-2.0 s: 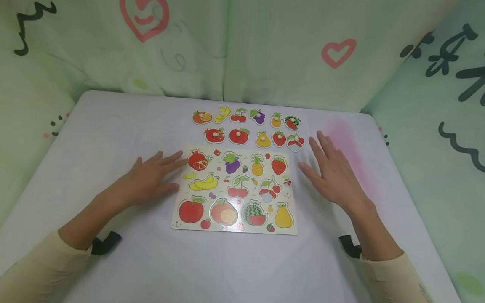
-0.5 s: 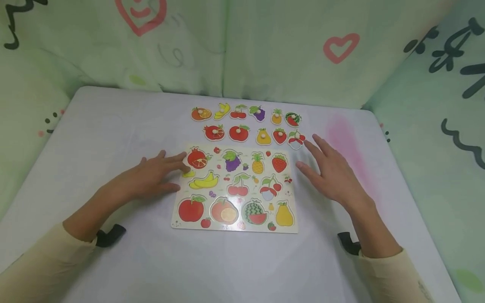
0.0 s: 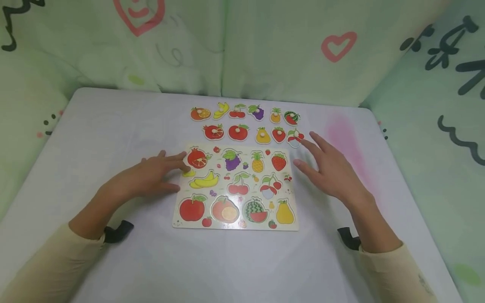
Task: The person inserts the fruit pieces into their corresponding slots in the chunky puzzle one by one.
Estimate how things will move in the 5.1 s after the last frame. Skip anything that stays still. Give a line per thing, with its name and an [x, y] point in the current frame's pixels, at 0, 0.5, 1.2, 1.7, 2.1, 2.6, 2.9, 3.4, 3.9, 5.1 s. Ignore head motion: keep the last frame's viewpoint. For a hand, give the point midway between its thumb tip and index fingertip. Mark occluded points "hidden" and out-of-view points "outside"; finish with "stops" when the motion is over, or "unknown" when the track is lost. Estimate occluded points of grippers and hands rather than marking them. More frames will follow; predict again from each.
red and white lychee puzzle piece: [296, 137] [296, 137] [296, 137] [296, 137] [296, 137] [294, 137] [295, 138] [291, 150] [279, 170] [269, 188]
right hand: [303, 152] [296, 151] [292, 151] [299, 142] [301, 136] [300, 136] [302, 136] [297, 148] [285, 168] [275, 184]

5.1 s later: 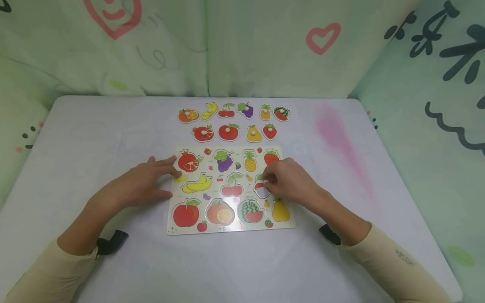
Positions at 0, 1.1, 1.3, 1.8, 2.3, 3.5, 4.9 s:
strawberry puzzle piece: [270, 131] [270, 131] [270, 131] [270, 131] [270, 131] [269, 132] [273, 145]
right hand: [269, 183] [267, 184] [266, 183] [270, 167] [273, 148] [274, 132] [279, 143]

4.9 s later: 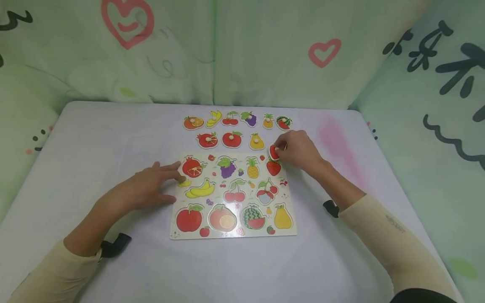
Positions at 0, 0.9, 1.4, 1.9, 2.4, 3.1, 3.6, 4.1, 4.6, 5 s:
strawberry puzzle piece: [275, 152] [273, 167] stops
yellow pear puzzle piece: [257, 141] [257, 141] [257, 141] [257, 141] [257, 141] [257, 141] [256, 142] [258, 142] [262, 146] [267, 160]
right hand: [281, 150] [279, 164] [278, 164] [278, 164] [274, 165] [265, 143] [259, 142] [262, 140] [267, 145] [273, 157]

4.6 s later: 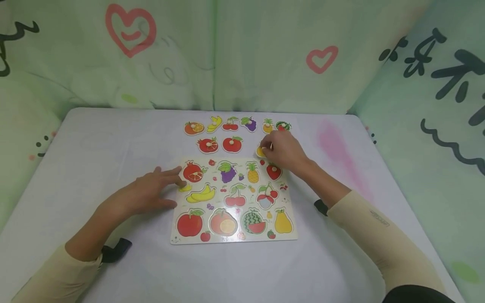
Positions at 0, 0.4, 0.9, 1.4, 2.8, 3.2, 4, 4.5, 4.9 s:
yellow pear puzzle piece: [262, 151] [267, 164] [275, 190] [279, 207] [282, 225] stops
right hand: [267, 149] [273, 161] [281, 186] [285, 205] [287, 222] stops

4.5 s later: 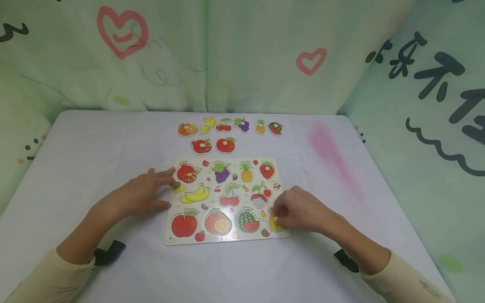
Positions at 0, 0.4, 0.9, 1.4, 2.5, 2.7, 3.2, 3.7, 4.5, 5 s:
pineapple puzzle piece: [260, 128] [260, 128] [260, 128] [260, 128] [259, 128] [259, 128] [261, 129] [257, 144] [248, 171] [246, 174]
right hand: [282, 219] [282, 219] [280, 208] [274, 174] [266, 126] [265, 128] [265, 128] [262, 140] [253, 165] [250, 171]

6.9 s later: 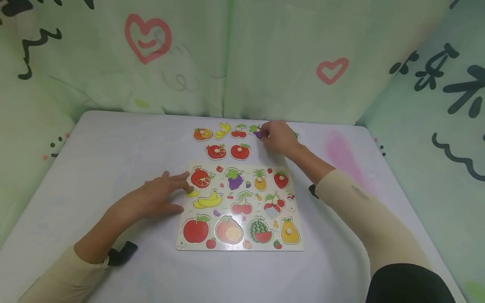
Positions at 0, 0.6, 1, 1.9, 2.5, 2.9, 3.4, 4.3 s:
purple grapes puzzle piece: [258, 132] [257, 131] [258, 134] [260, 146] [243, 165] [234, 179] stops
right hand: [267, 137] [262, 132] [263, 135] [266, 146] [250, 165] [242, 176] [239, 181] [238, 180]

